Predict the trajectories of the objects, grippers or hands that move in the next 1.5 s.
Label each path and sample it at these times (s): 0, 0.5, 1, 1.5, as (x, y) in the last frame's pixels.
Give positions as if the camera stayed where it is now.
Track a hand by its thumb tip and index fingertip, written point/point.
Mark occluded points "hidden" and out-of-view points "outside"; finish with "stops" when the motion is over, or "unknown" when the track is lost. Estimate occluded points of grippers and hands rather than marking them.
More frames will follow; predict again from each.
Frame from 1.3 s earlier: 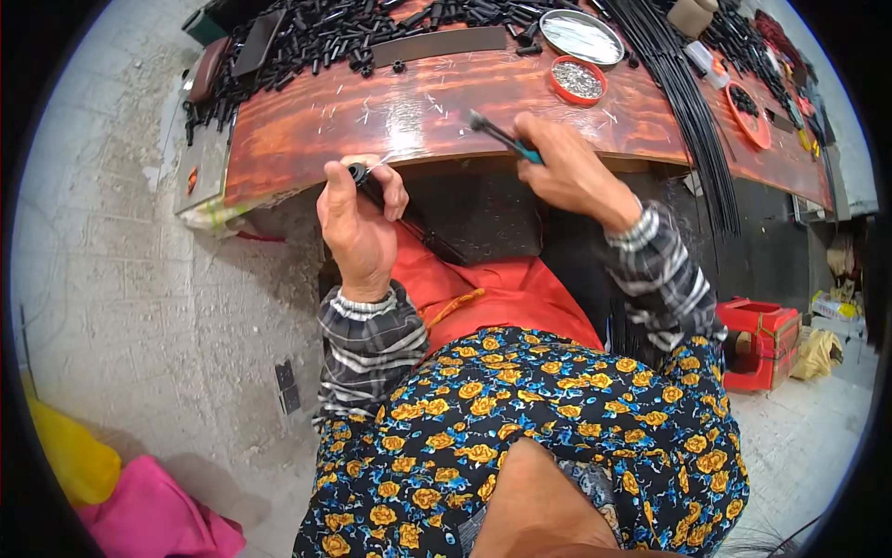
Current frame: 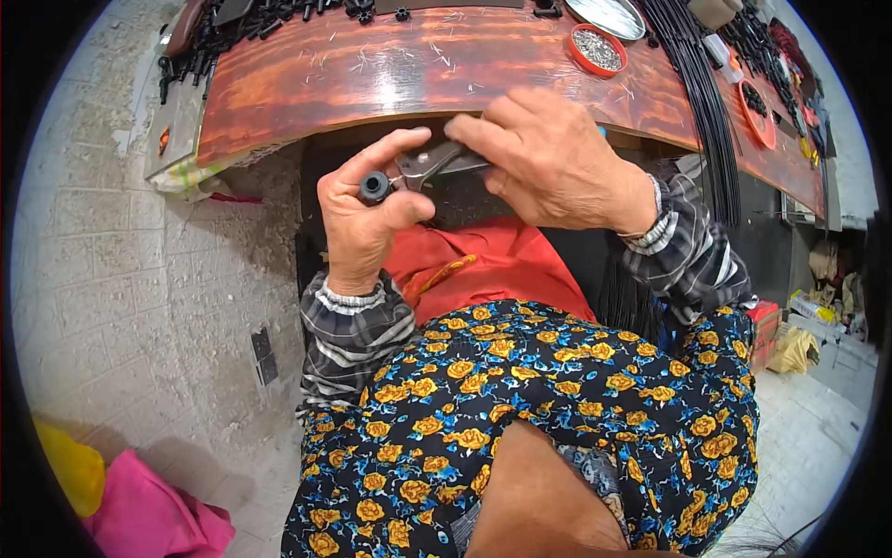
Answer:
teal-handled cutting pliers: (452, 158) (443, 167) (435, 157) (486, 192)
black plastic umbrella runner with ribs: (375, 186) (367, 191) (371, 174) (412, 200)
left hand: (440, 202)/(426, 145) (425, 201)/(421, 156) (294, 155)/(413, 131) (459, 217)/(451, 161)
right hand: (492, 172)/(467, 131) (481, 185)/(451, 135) (475, 163)/(442, 116) (541, 252)/(518, 224)

